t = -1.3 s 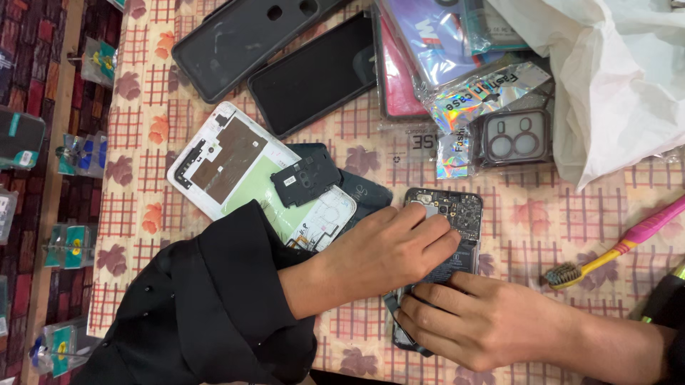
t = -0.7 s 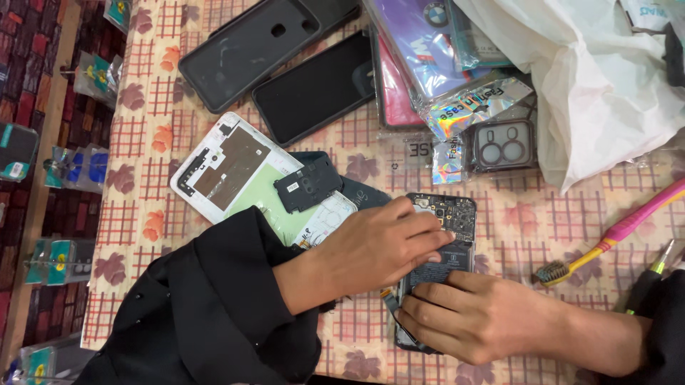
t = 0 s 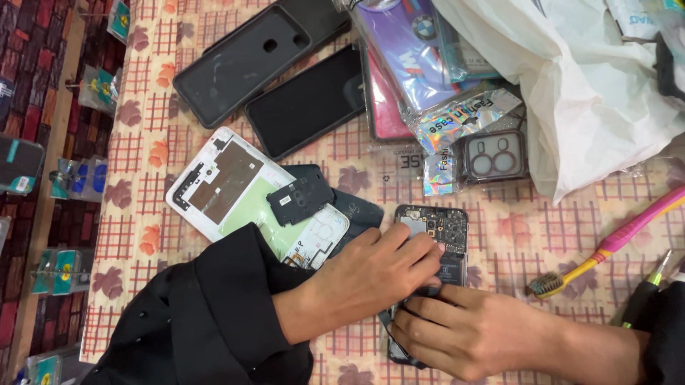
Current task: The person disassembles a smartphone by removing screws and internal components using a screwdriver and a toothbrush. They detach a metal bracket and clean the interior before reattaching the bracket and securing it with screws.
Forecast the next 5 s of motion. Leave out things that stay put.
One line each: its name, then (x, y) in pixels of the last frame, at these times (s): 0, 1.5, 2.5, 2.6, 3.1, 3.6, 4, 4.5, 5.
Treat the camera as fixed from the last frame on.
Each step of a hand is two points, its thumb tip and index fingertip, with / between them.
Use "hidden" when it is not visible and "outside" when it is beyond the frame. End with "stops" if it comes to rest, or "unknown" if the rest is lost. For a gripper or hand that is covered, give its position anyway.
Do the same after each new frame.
black motherboard cover bracket: (301, 198) (301, 198) (301, 198) (301, 198) (301, 198) (301, 198) (301, 198) (301, 198) (322, 187)
left hand: (432, 277)/(435, 247) (399, 234)/(393, 230) (411, 253)/(410, 242) (410, 251)/(408, 239) (394, 267)/(376, 265) (395, 270)/(403, 257) (391, 256)/(394, 248) (378, 250)/(388, 246) (314, 217)/(297, 176)
right hand: (432, 350)/(401, 324) (465, 384)/(423, 355) (461, 268)/(432, 259) (467, 256)/(448, 255) (465, 279)/(461, 282) (444, 353)/(428, 348) (441, 353)/(430, 344) (464, 358)/(425, 351) (446, 351)/(440, 340)

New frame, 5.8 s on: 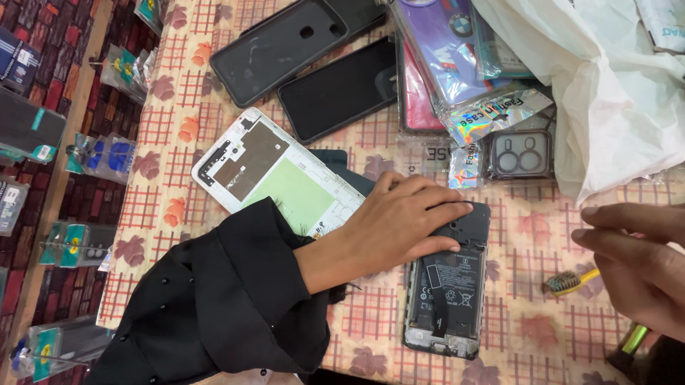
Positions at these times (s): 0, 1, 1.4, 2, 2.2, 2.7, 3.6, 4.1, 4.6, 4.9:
black motherboard cover bracket: (462, 224) (460, 209) (469, 196) (466, 239) (470, 259) (457, 267) (464, 224) stops
green and black screwdriver: (634, 341) (627, 337) (621, 314) (672, 242) (646, 249) (515, 280) (506, 239) (494, 242) (491, 239) (489, 239)
left hand: (452, 253)/(465, 209) (452, 237)/(470, 208) (446, 203)/(457, 173) (451, 229)/(456, 155) (471, 254)/(478, 196) (464, 256)/(467, 242) (392, 162)/(389, 159) (391, 169)/(392, 159) (391, 172)/(399, 161) (397, 179)/(409, 166)
right hand: (604, 244)/(589, 247) (636, 333)/(601, 294) (629, 319)/(609, 303) (668, 258)/(639, 244) (644, 269)/(620, 247) (480, 294)/(504, 269) (498, 256)/(494, 229) (492, 255)/(486, 231) (490, 252)/(480, 225) (491, 251)/(475, 224)

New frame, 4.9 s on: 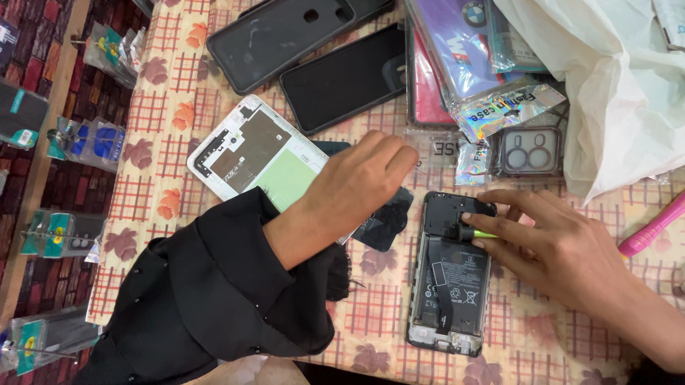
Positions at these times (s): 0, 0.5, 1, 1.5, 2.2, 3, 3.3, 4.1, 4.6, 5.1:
black motherboard cover bracket: (457, 216) (458, 217) (469, 220) (471, 221) (462, 237) (458, 240) (457, 240) (457, 230) (466, 223) (468, 223)
green and black screwdriver: (484, 234) (473, 235) (624, 215) (577, 226) (596, 290) (581, 306) (569, 311) (585, 295) (582, 298) (582, 285)
left hand: (391, 172)/(405, 159) (417, 212)/(440, 202) (424, 227)/(448, 216) (444, 229)/(450, 212) (465, 261)/(479, 221) (465, 268)/(481, 226) (465, 266)/(482, 227) (444, 255)/(455, 213) (458, 248)/(459, 212) (461, 241)/(459, 210)
right hand: (486, 247)/(470, 219) (485, 252)/(450, 218) (590, 222)/(604, 185) (547, 242)/(616, 208) (563, 278)/(529, 273) (648, 313)/(540, 289) (663, 336)/(527, 296) (565, 313)/(554, 277) (561, 291)/(528, 272) (606, 289)/(542, 267)

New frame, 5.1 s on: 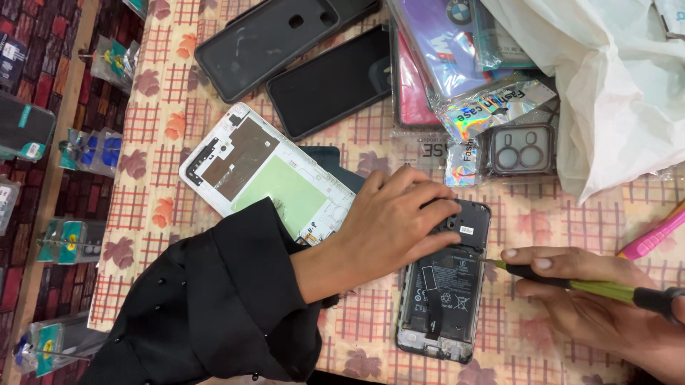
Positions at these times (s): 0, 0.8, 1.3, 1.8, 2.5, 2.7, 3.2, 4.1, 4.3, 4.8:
green and black screwdriver: (583, 286) (588, 288) (588, 291) (592, 289) (598, 255) (568, 242) (571, 226) (555, 233) (543, 223) (508, 227)
left hand: (453, 242)/(451, 210) (442, 254)/(470, 209) (457, 254)/(465, 189) (455, 260)/(458, 213) (455, 251)/(452, 215) (454, 253)/(450, 217) (451, 240)/(447, 218) stops
right hand: (608, 290)/(543, 266) (569, 296)/(550, 265) (566, 296)/(553, 264) (565, 297)/(558, 260) (544, 266)/(566, 230) (520, 235)/(620, 230) (524, 235)/(565, 207) (617, 211)/(513, 221) (513, 233)/(576, 190) (512, 237)/(524, 208)

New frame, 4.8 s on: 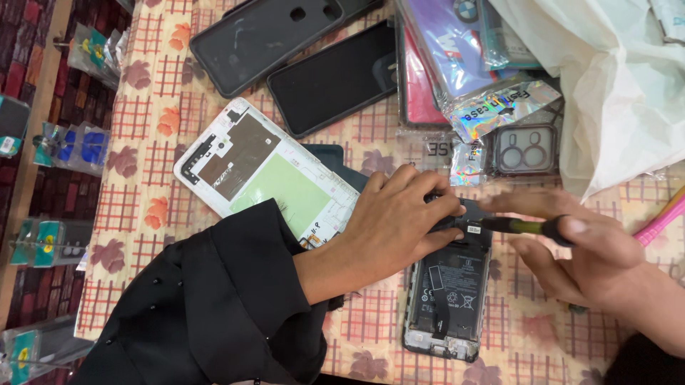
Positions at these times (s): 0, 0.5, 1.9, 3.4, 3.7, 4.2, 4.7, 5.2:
green and black screwdriver: (516, 226) (524, 224) (511, 243) (527, 217) (536, 210) (580, 178) (569, 178) (567, 183)
left hand: (457, 241)/(454, 214) (459, 240)/(459, 215) (455, 241)/(458, 212) (435, 233)/(448, 186) (436, 214)/(450, 189) (447, 256)/(466, 176) (441, 249)/(470, 188) (439, 235)/(481, 214)
right hand: (520, 236)/(532, 207) (514, 242)/(535, 205) (521, 258)/(489, 220) (506, 249)/(532, 202) (522, 235)/(546, 188) (535, 204)/(543, 177) (523, 206)/(551, 162) (526, 204)/(621, 167)

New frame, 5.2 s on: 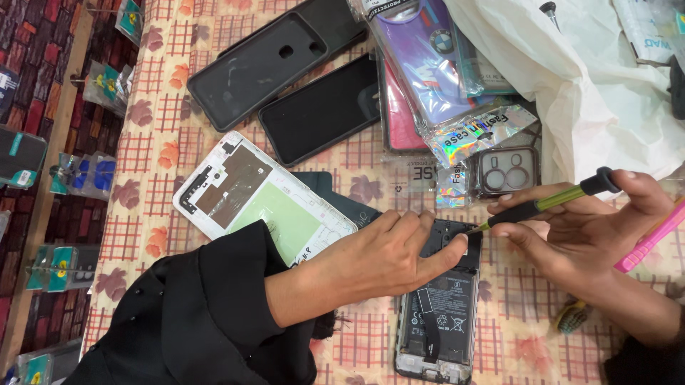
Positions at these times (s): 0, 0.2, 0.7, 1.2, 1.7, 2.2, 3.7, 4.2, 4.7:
green and black screwdriver: (548, 202) (543, 210) (523, 244) (487, 262) (490, 242) (488, 255) (489, 253) (505, 239) (515, 239)
left hand: (424, 255)/(463, 234) (417, 267)/(437, 230) (427, 266)/(429, 235) (427, 268)/(431, 233) (425, 271)/(427, 236) (425, 271)/(426, 237) (421, 268)/(423, 232) (420, 270)/(425, 230) (421, 262)/(429, 210)
right hand: (511, 223)/(596, 187) (513, 230)/(583, 191) (541, 262)/(510, 221) (485, 280)/(515, 267) (479, 268)/(528, 240) (479, 262)/(525, 253) (466, 262)/(514, 249) (491, 252)/(546, 233) (488, 252)/(565, 237)

